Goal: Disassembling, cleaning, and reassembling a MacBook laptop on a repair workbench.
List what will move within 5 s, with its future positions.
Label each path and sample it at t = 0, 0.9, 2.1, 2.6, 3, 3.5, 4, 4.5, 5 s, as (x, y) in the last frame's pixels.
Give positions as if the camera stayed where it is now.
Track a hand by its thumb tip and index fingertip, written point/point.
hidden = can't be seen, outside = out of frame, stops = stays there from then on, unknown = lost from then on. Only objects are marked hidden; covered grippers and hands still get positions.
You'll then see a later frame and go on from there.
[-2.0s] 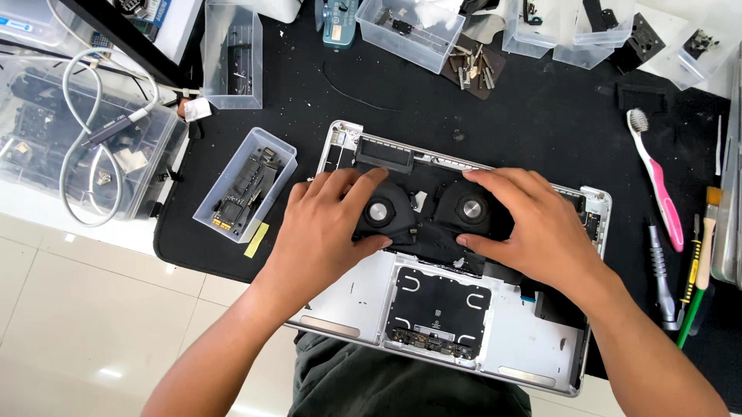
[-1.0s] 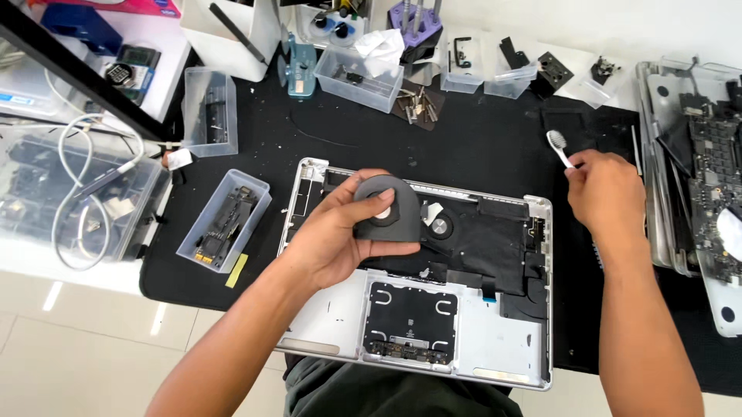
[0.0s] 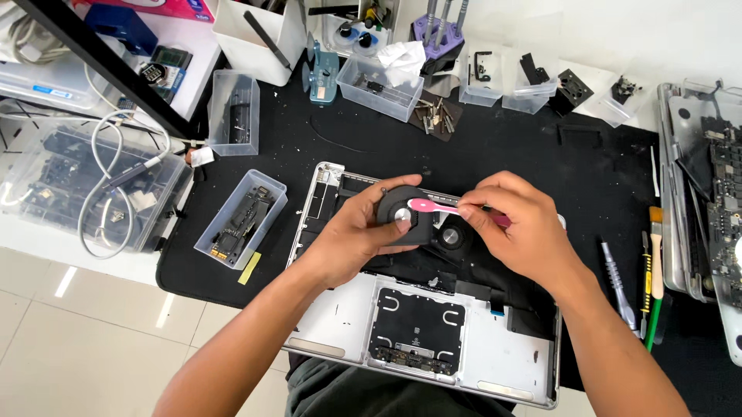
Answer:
black laptop cooling fan: (405, 217) (403, 218) (401, 199) (392, 199) (397, 199) (401, 188) (401, 183) (391, 183) (357, 184)
pink and white toothbrush: (481, 214) (469, 217) (527, 185) (517, 176) (503, 195) (526, 174) (533, 172) (521, 188) (521, 156)
small white tape scrap: (443, 229) (439, 227) (438, 210) (432, 211) (435, 212) (440, 199) (444, 189) (433, 185) (398, 177)
left hand: (408, 221)/(417, 179) (399, 215)/(415, 186) (399, 196)/(419, 167) (387, 187)/(406, 172) (394, 180)/(409, 172) (400, 169)/(415, 161) (396, 168)/(409, 163) (401, 173)/(399, 162) (358, 168)/(356, 161)
right hand: (464, 202)/(459, 202) (458, 197)/(457, 201) (484, 179)/(481, 180) (484, 178)/(480, 182) (472, 182)/(473, 186) (480, 171)/(477, 172) (484, 171)/(479, 173) (478, 184)/(474, 186) (512, 149)/(509, 146)

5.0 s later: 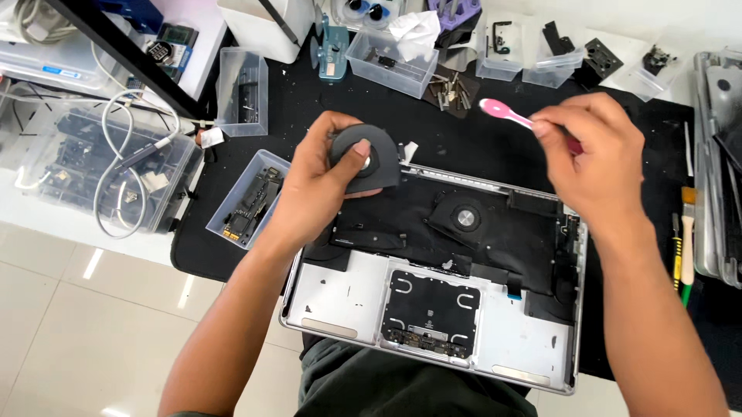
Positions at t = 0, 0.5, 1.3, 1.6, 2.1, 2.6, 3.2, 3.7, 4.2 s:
black laptop cooling fan: (365, 160) (331, 181) (333, 200) (339, 203) (347, 209) (345, 204) (339, 181) (370, 203) (455, 128)
pink and white toothbrush: (540, 127) (515, 141) (521, 137) stops
small white tape scrap: (408, 152) (364, 148) (373, 184) (394, 187) (431, 196) (495, 101) stops
left hand: (366, 143)/(365, 136) (321, 169)/(317, 165) (319, 212)/(316, 216) (335, 229)/(304, 255) (343, 237)/(324, 254) (332, 202)/(325, 189) (323, 181)/(308, 179) (335, 191)/(344, 186) (316, 197)/(317, 190)
right hand: (530, 122)/(527, 119) (498, 137)/(491, 121) (380, 187)/(371, 178) (399, 198)/(390, 183) (438, 190)/(442, 187) (500, 107)/(499, 96) (457, 120)/(450, 102) (398, 194)/(390, 155) (480, 132)/(493, 102)

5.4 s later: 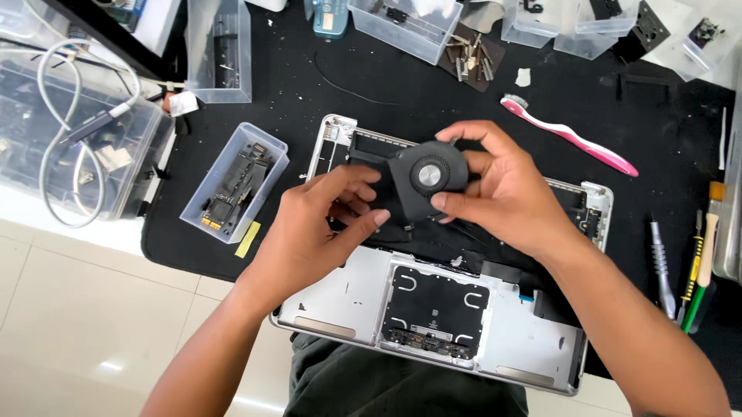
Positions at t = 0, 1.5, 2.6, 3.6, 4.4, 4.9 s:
black laptop cooling fan: (428, 177) (371, 197) (363, 192) (378, 189) stops
black laptop cooling fan: (478, 209) (478, 209) (478, 209) (474, 209) (538, 190) (552, 231)
left hand: (381, 219)/(378, 185) (353, 201)/(352, 191) (331, 219)/(325, 170) (397, 215)/(397, 166) (524, 227)/(526, 163) (579, 216)/(605, 200)
right hand: (434, 201)/(441, 140) (421, 184)/(413, 163) (390, 149)/(401, 153) (492, 208)/(484, 173) (572, 191)/(585, 168) (595, 274)/(620, 219)

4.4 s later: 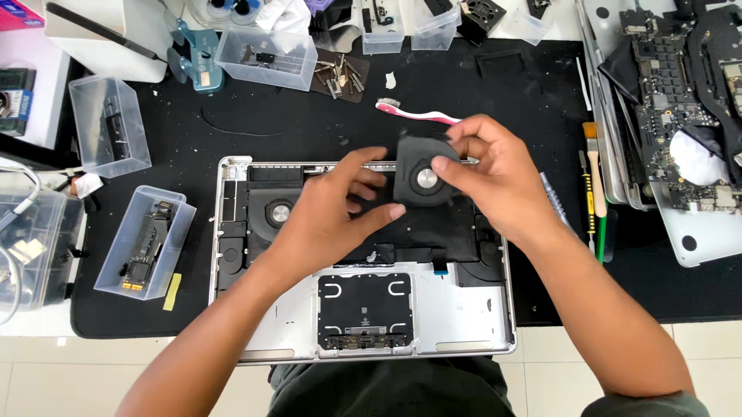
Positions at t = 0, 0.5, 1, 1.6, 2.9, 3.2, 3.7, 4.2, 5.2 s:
black laptop cooling fan: (427, 174) (450, 206) (434, 218) (442, 206) hidden hidden hidden hidden hidden
black logic board with heat pipe: (690, 104) (690, 104) (690, 104) (690, 104) (690, 104) (671, 111) (662, 112) (684, 103) (677, 104)
left hand: (394, 211)/(383, 154) (437, 188)/(455, 168) (423, 202)/(429, 185) (432, 197)/(428, 185) (686, 155)/(664, 131) (690, 149)/(655, 127) (690, 143)/(649, 120) (669, 131)/(625, 118) (630, 136)/(615, 122)
right hand: (435, 168)/(442, 145) (476, 234)/(486, 180) (473, 231)/(474, 192) (467, 231)/(472, 197) outside (731, 34)/(726, 13) (716, 40)/(719, 20) (723, 50)/(716, 30) outside

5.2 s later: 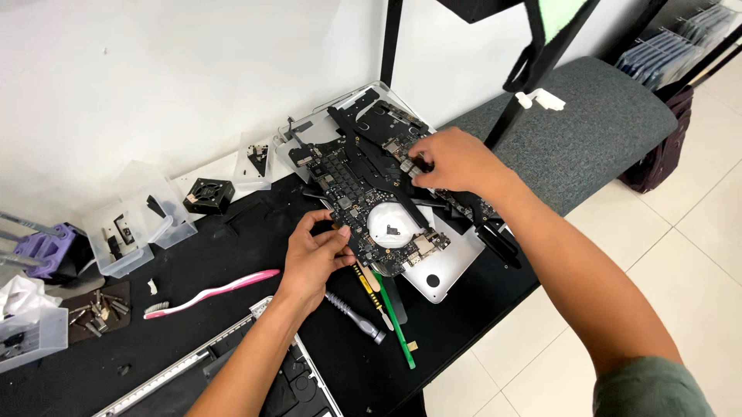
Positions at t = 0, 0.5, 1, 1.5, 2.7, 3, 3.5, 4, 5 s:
black logic board with heat pipe: (369, 185) (365, 189) (222, 200) outside outside outside outside outside outside
left hand: (345, 228)/(337, 219) (342, 234)/(334, 220) (263, 281)/(244, 260) outside outside outside outside outside outside
right hand: (417, 180)/(416, 158) (380, 156)/(389, 134) (197, 261)/(223, 132) outside outside/(96, 416) outside/(101, 406) outside/(114, 394) outside/(116, 394) outside/(98, 394)

